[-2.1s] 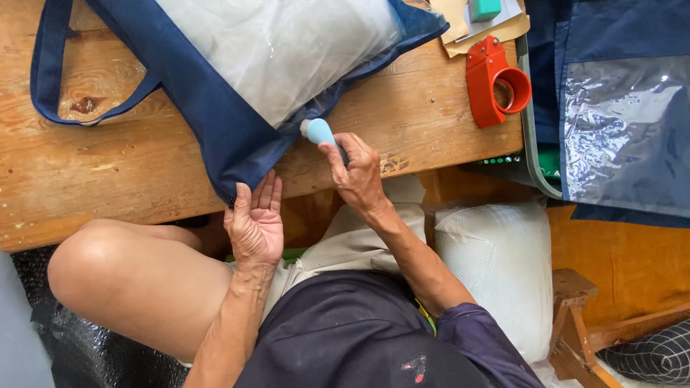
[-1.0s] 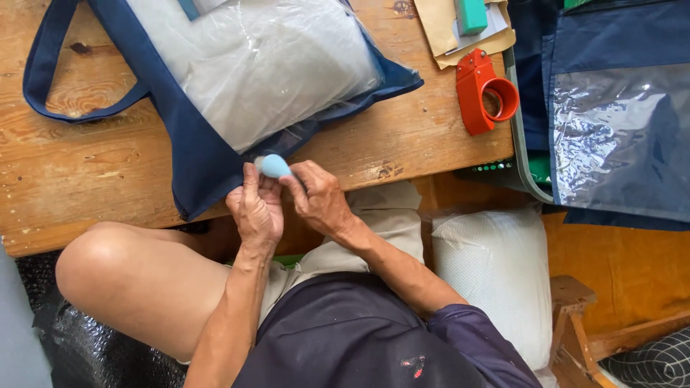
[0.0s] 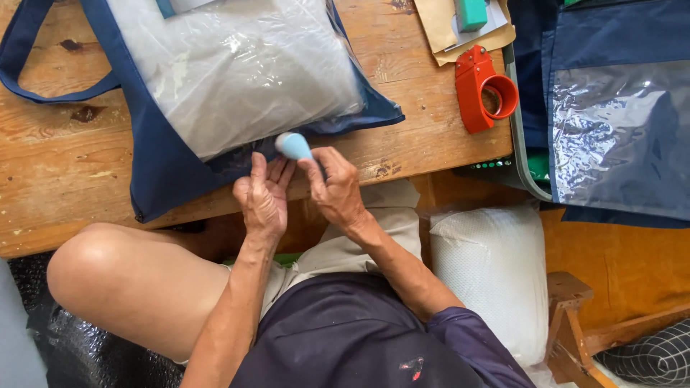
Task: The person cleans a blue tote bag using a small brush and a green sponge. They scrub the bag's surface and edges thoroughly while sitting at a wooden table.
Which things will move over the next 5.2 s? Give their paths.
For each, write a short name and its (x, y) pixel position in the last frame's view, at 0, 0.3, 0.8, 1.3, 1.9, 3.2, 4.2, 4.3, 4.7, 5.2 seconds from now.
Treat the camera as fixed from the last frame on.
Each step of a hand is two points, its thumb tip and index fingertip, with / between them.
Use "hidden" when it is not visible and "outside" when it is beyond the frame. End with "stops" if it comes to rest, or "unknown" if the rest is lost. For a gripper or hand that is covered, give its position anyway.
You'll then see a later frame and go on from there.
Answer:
blue tote bag with white contents: (232, 59) (231, 64) (226, 62) (220, 60) (218, 62) (220, 56) (249, 55) (253, 55) (267, 50) (274, 53)
small light blue brush: (302, 152) (314, 149) (307, 160) (348, 145) (365, 150) (357, 142) (223, 170) (272, 151) (324, 94) (339, 105)
left hand: (259, 157)/(275, 159) (266, 155)/(286, 154) (281, 143)/(303, 144) (296, 142)/(310, 142) (325, 138)/(341, 139) (207, 72)/(137, 22) (288, 118)/(295, 109) (293, 125)/(301, 117) (320, 171)/(326, 170) (204, 176)/(174, 175)
right hand: (306, 157)/(306, 163) (317, 154)/(317, 159) (305, 164)/(309, 167) (348, 150)/(349, 155) (366, 159)/(363, 164) (333, 109)/(350, 117) (217, 186)/(240, 165) (267, 154)/(287, 152) (312, 101)/(339, 103) (314, 110)/(352, 114)

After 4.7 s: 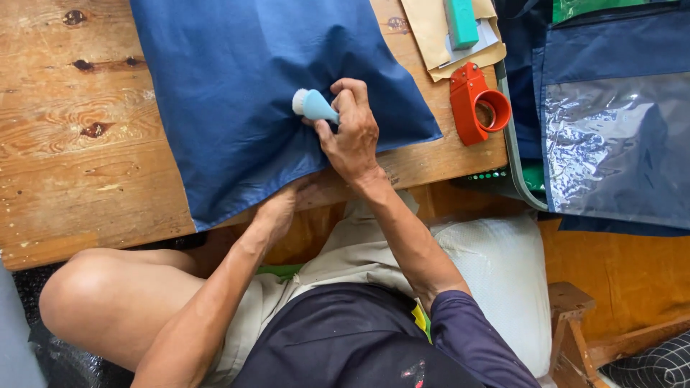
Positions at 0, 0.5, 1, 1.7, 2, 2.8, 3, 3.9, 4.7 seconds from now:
blue tote bag with white contents: (270, 70) (276, 73) (289, 77) (292, 83) (292, 85) (280, 83) (277, 85) (266, 88) (256, 67)
small light blue brush: (323, 110) (338, 120) (277, 218) (269, 214) (264, 228) (283, 212) (303, 193) (322, 192) (388, 139)
left hand: (320, 184)/(326, 183) (208, 189)/(179, 189) (244, 207)/(247, 209) (235, 214)/(232, 213) (239, 214)/(233, 213) (253, 206)/(244, 196) (246, 207)/(233, 196) (271, 181)/(282, 180) (179, 184)/(143, 165)
right hand: (312, 117)/(338, 118) (314, 126)/(350, 129) (275, 223)/(276, 209) (271, 222)/(271, 211) (265, 237)/(267, 225) (284, 217)/(289, 213) (303, 199)/(308, 198) (324, 198)/(328, 198) (368, 144)/(366, 132)

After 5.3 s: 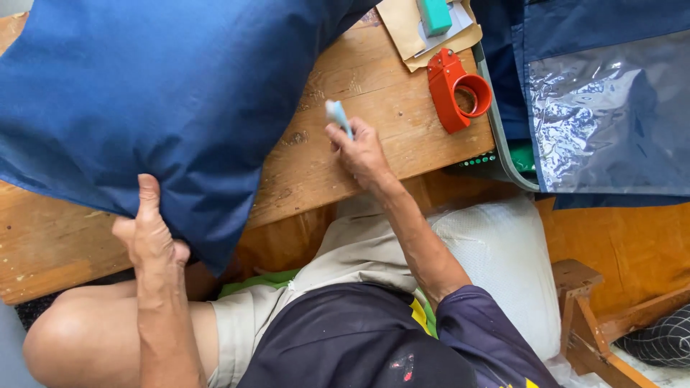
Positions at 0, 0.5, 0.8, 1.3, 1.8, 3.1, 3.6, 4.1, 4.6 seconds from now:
blue tote bag with white contents: (156, 86) (126, 61) (159, 76) (180, 69) (178, 69) (149, 79) (151, 81) (147, 79) (160, 90)
small light blue brush: (343, 121) (305, 77) (354, 124) (423, 18) (361, 58) stops
green rectangular sponge: (433, 14) (433, 14) (433, 14) (433, 14) outside (184, 202) (162, 135) (190, 102) (292, 13)
left hand: (148, 173)/(140, 193) (38, 106)/(57, 111) (99, 153)/(97, 164) (215, 137)/(136, 71) (175, 112)/(122, 56) (133, 76)/(117, 30) (130, 84)/(100, 35) (130, 85)/(101, 35) (74, 112)/(2, 153)
right hand: (328, 127)/(339, 134) (313, 45)/(304, 80) (352, 104)/(348, 128) (412, 25)/(435, 6) (423, 16)/outside (219, 210)/(193, 183) (200, 136)/(156, 142) (235, 130)/(195, 103) (310, 44)/outside

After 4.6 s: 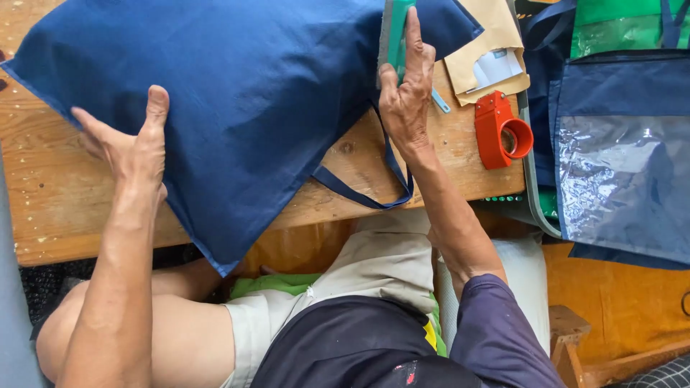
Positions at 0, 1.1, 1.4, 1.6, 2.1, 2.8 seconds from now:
blue tote bag with white contents: (237, 81) (247, 81) (244, 81) (256, 76) (253, 75) (244, 85)
small light blue brush: (437, 98) (437, 98) (437, 98) (415, 79) (436, 69) (465, 54)
green rectangular sponge: (396, 38) (325, 61) (445, 40) (464, 39) (482, 14) (417, 20)
left hand: (160, 88)/(72, 114) (232, 167)/(242, 184) (230, 163)/(227, 193) (235, 161)/(228, 192) (238, 162)/(227, 185) (244, 182)/(239, 189)
right hand: (393, 66)/(419, 17) (330, 84)/(346, 38) (426, 57)/(444, 48) (430, 53)/(463, 53) (476, 50)/(500, 15) (402, 29)/(413, 6)

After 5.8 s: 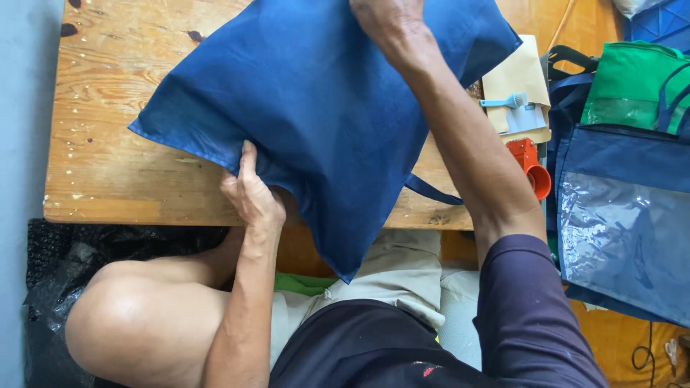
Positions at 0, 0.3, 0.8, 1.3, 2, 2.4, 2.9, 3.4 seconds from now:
blue tote bag with white contents: (334, 86) (344, 85) (342, 83) (331, 71) (345, 73) (349, 68) (348, 78) (344, 87)
green rectangular sponge: hidden (223, 118) (197, 86) hidden hidden hidden (246, 94) (326, 224)
left hand: (247, 143)/(248, 138) (251, 142)/(247, 127) (279, 124)/(228, 121) (300, 128)/(237, 128) (300, 129)/(237, 128) (297, 129)/(236, 126) (290, 127)/(249, 123) (260, 128)/(210, 139)

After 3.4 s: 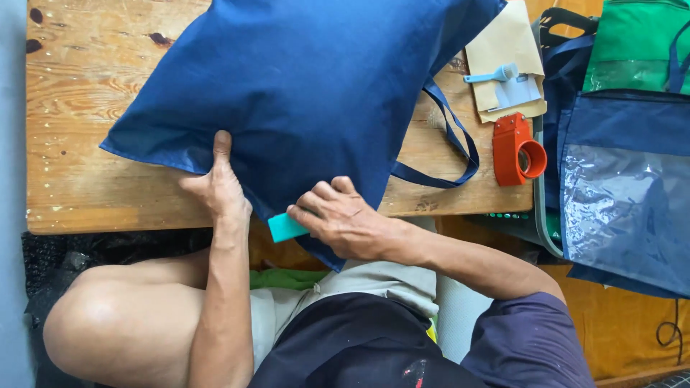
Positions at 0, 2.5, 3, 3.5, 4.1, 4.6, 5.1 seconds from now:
blue tote bag with white contents: (307, 81) hidden hidden (302, 85) (294, 102) (301, 112) (292, 99)
green rectangular sponge: (293, 224) (385, 162) (333, 200) (353, 250) (348, 186) (307, 188) (211, 132)
right hand: (313, 216)/(291, 201) (385, 161)/(376, 159) (345, 201)/(326, 187) (360, 263)/(348, 229) (363, 181)/(345, 174) (319, 200)/(314, 173) (223, 136)/(204, 125)

